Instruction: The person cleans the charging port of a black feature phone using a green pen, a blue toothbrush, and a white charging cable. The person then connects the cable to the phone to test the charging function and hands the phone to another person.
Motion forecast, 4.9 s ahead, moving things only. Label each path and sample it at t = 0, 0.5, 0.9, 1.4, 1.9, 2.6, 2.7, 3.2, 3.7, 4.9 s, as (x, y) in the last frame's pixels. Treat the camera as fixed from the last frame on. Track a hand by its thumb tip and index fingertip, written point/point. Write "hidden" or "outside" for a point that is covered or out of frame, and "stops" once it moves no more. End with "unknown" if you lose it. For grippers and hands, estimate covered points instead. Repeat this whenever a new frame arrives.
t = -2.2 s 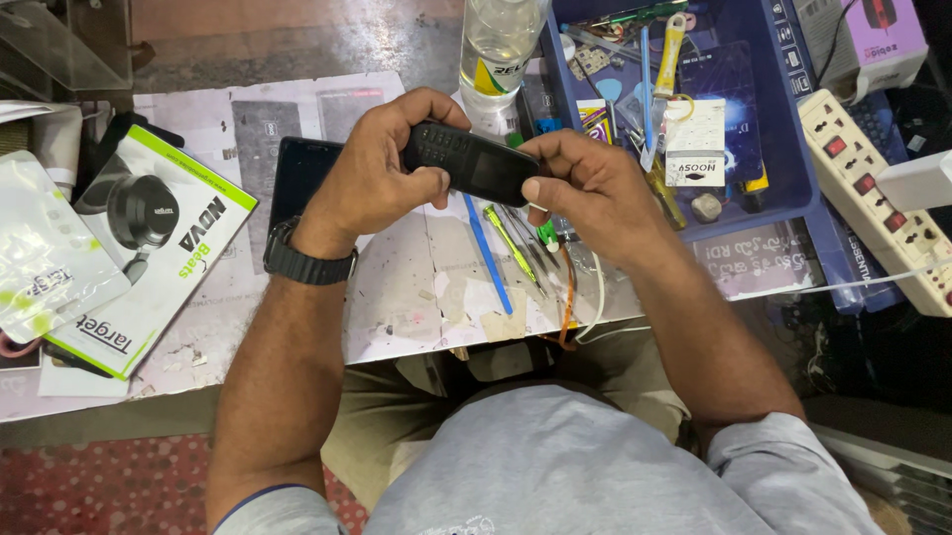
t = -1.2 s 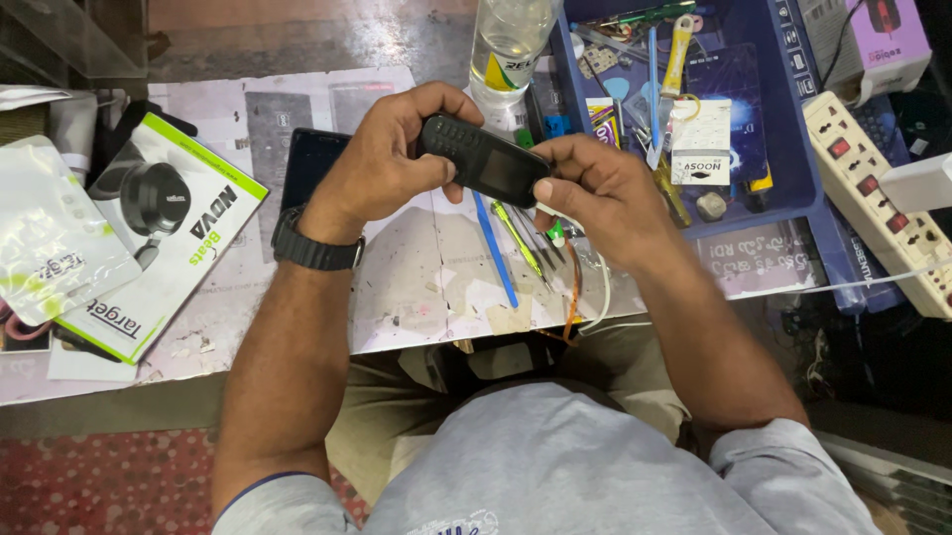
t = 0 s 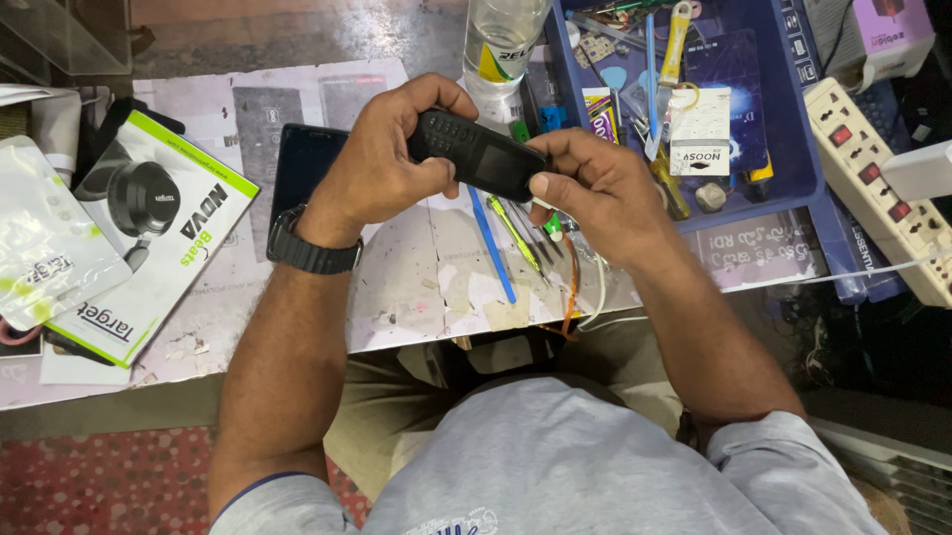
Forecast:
black feature phone: (478, 155) (464, 144) (440, 126) (481, 147) (473, 150) (480, 151) (481, 151) (481, 154) (472, 142) (491, 157)
white charging cable: (599, 305) (567, 285) (751, 282) (537, 217) (670, 294) (677, 301) (677, 301) (684, 299) (691, 297) (576, 337)
left hand: (450, 168)/(471, 120) (432, 103)/(463, 96) (404, 82)/(429, 107) (425, 91)/(482, 108) (433, 86)/(480, 112) (440, 98)/(468, 99) (440, 100)/(468, 101) (441, 99)/(470, 103) (427, 82)/(457, 90) (453, 103)/(480, 109)
right hand: (535, 182)/(523, 156) (509, 183)/(504, 149) (518, 200)/(536, 173) (515, 212)/(531, 197) (511, 212)/(526, 199) (521, 213)/(534, 201) (521, 213)/(536, 201) (519, 213)/(535, 202) (525, 215)/(535, 198) (500, 208)/(538, 147)

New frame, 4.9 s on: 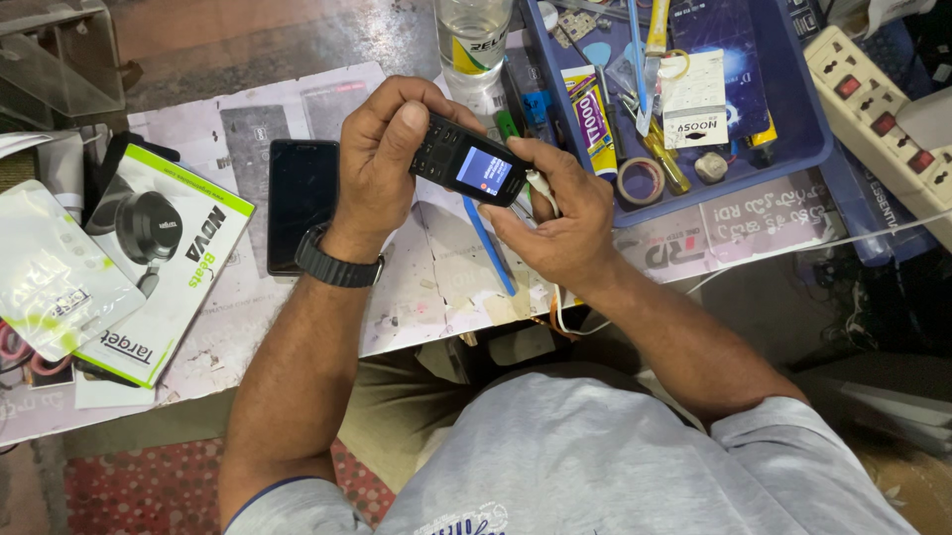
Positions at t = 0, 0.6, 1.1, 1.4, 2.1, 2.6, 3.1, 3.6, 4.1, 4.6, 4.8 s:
black feature phone: (466, 159) (550, 43) outside outside outside stops
white charging cable: (580, 331) (569, 294) (630, 312) (637, 310) (662, 317) (708, 311) (700, 308) (690, 308) (678, 288) (741, 301) (692, 304)
left hand: (416, 110)/(449, 111) (348, 89)/(398, 51) (331, 60)/(338, 46) (333, 52)/(340, 43) (333, 47)/(338, 37) (308, 45)/(314, 40) (316, 41)/(322, 43) (318, 44)/(321, 41) (301, 35)/(306, 34) (315, 35)/(318, 32) (316, 33)/(320, 35)
right hand: (488, 207)/(517, 141) (592, 114)/(585, 75) outside outside outside outside outside (951, 99)/(951, 76) outside/(943, 86) outside outside

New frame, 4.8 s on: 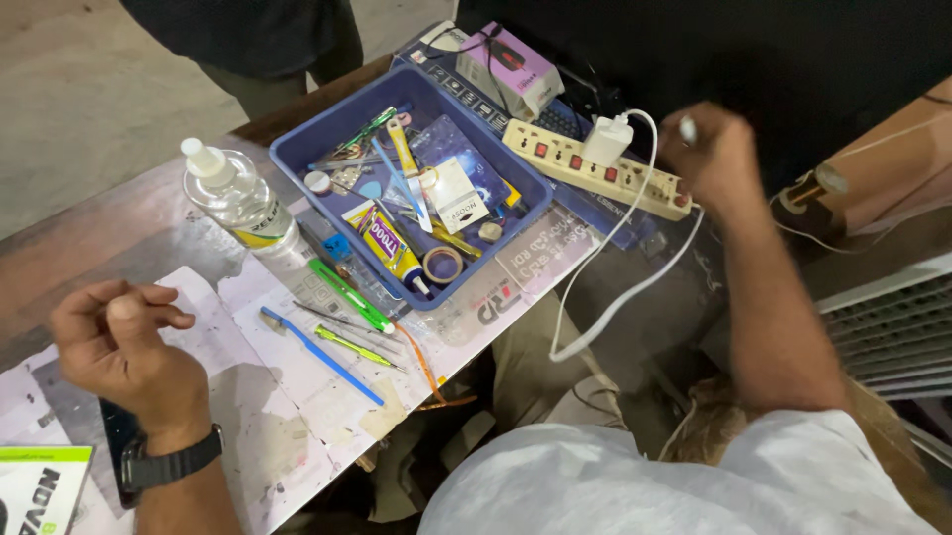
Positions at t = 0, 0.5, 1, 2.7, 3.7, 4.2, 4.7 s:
white charging cable: (559, 355) (594, 258) (597, 306) (480, 201) (554, 256) stops
white charger adapter: (607, 141) (590, 162) (592, 152) (536, 8) (495, 137) stops
left hand: (122, 298)/(128, 297) (144, 292)/(135, 287) (148, 290)/(133, 289) (152, 297)/(132, 295) (172, 296)/(151, 296) (137, 288)/(124, 295) (76, 341)/(52, 353)
right hand: (665, 138)/(670, 123) (599, 174)/(619, 142) (598, 162)/(619, 143) (538, 39)/(568, 11) (516, 0)/outside (467, 70)/(472, 66) (375, 378)/(354, 354)

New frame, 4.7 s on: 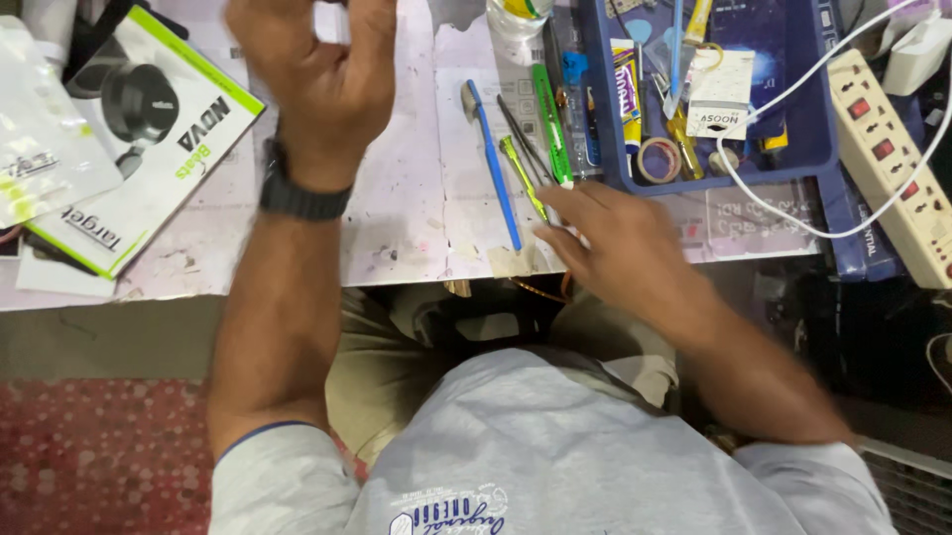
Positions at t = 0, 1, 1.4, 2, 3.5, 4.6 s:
black smartphone: (299, 112) (311, 99) (329, 137) (327, 146) (349, 156) (263, 322)
wooden drawer with metal handle: hidden (187, 296) (187, 296) (187, 296) (223, 236) (191, 335)
left hand: outside (338, 152)/(268, 113) (359, 183)/(276, 140) (320, 169)/(351, 167) (218, 249)/(223, 250) (203, 361)/(219, 360)
right hand: (547, 226)/(546, 189) (494, 242)/(506, 219) (492, 265)/(502, 239) (429, 234)/(417, 179) (414, 180)/(368, 134) (323, 340)/(290, 282)

